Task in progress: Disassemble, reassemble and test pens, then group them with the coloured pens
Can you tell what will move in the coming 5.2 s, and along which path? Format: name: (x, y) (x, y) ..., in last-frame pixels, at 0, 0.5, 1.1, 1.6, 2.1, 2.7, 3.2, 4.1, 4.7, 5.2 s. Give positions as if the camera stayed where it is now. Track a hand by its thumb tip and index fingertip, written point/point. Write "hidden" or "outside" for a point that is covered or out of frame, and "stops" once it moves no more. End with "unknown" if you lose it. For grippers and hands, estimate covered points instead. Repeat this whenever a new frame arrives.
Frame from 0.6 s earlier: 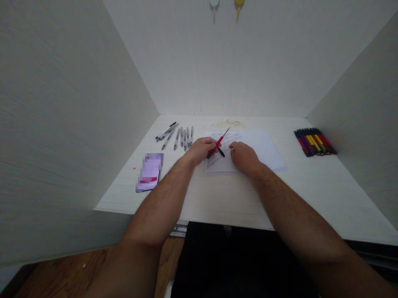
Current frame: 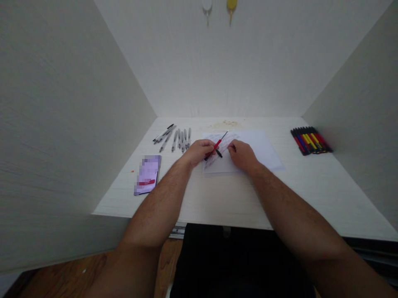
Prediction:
left hand: (214, 150)/(217, 149) (215, 151)/(218, 151) (217, 153)/(219, 152) (217, 153)/(219, 152) (217, 153)/(220, 154) (218, 152)/(222, 154) (221, 153)/(225, 154) (214, 147)/(218, 146) stops
right hand: (231, 147)/(229, 149) (240, 135)/(241, 135) (241, 131)/(243, 134) (235, 137)/(236, 138) (231, 139)/(233, 140) (230, 140)/(232, 142) (232, 138)/(234, 141) (228, 145)/(226, 145) (222, 155)/(223, 154) (226, 152)/(223, 150)

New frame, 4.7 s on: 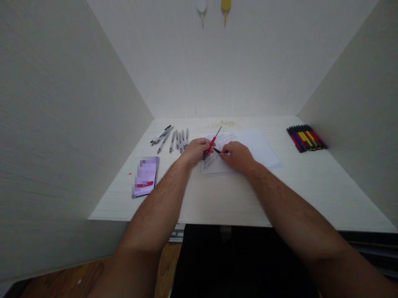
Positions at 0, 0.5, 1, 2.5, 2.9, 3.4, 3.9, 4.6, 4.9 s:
red pen with black clicker: (212, 143) (212, 143) (215, 142) (218, 144) (218, 147) stops
black pen grip tip: (218, 151) (220, 150) (228, 134) (231, 135) (231, 135) (230, 135) (243, 129) stops
left hand: (211, 148)/(214, 146) (211, 148)/(214, 146) (213, 148)/(216, 146) (216, 149)/(219, 148) (217, 150)/(220, 149) stops
right hand: (221, 154)/(221, 154) (224, 151)/(221, 150) (228, 142)/(228, 141) (229, 140)/(231, 139) (227, 140)/(230, 141) (226, 141)/(228, 141) (241, 132)/(244, 126) (241, 130)/(244, 130) (240, 131)/(243, 130)

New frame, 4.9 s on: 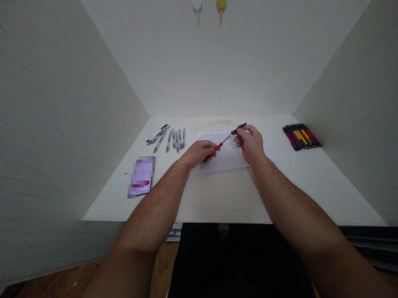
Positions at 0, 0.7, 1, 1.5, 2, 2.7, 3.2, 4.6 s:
black pen grip tip: (239, 128) (239, 129) (232, 133) (228, 135) stops
right hand: (237, 130)/(240, 129) (236, 131)/(240, 129) (230, 135)/(233, 134) (226, 138)/(230, 138) (225, 139)/(229, 140) (229, 134)/(228, 134) (227, 135)/(231, 139) (228, 135)/(229, 136)

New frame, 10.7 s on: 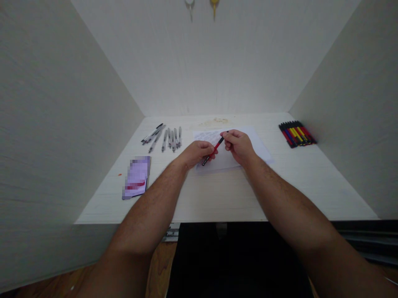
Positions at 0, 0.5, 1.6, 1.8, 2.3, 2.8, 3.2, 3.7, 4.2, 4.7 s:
red pen with black clicker: (215, 147) (219, 139) (219, 140) (220, 139) (229, 137) (241, 130) (236, 135) stops
black pen grip tip: (222, 139) (231, 129) (230, 128) (231, 126) (237, 123) (228, 134) (223, 142) stops
left hand: (216, 150)/(216, 154) (212, 143)/(214, 146) (210, 146)/(213, 147) (211, 146)/(214, 147) (204, 150)/(207, 145) (202, 155)/(206, 151) stops
right hand: (222, 133)/(225, 138) (226, 129)/(229, 135) (225, 129)/(227, 135) (224, 131)/(226, 132) (233, 127)/(240, 124) (233, 131)/(233, 123) (223, 140)/(223, 141) stops

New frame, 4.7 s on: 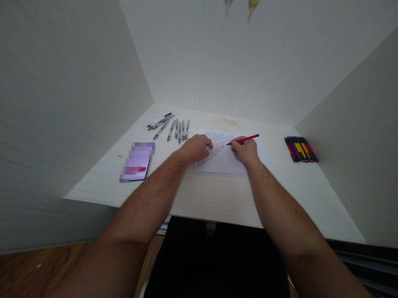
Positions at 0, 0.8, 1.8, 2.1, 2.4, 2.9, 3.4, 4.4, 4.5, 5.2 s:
red pen with black clicker: (244, 139) (245, 139) (245, 139) (245, 139) (243, 141) (243, 140) (245, 139) (246, 139) (247, 139) (236, 142)
black pen grip tip: (231, 143) (231, 144) (231, 143) (232, 143) (229, 146) (229, 144) (231, 144) (233, 142) (233, 140) (239, 130)
right hand: (233, 142)/(231, 143) (234, 142)/(233, 143) (234, 143)/(232, 143) (235, 142)/(232, 143) (232, 145)/(230, 145) (233, 143)/(231, 143) (235, 142)/(233, 144) (236, 141)/(234, 143) (237, 140)/(234, 142) (240, 135)/(235, 129)

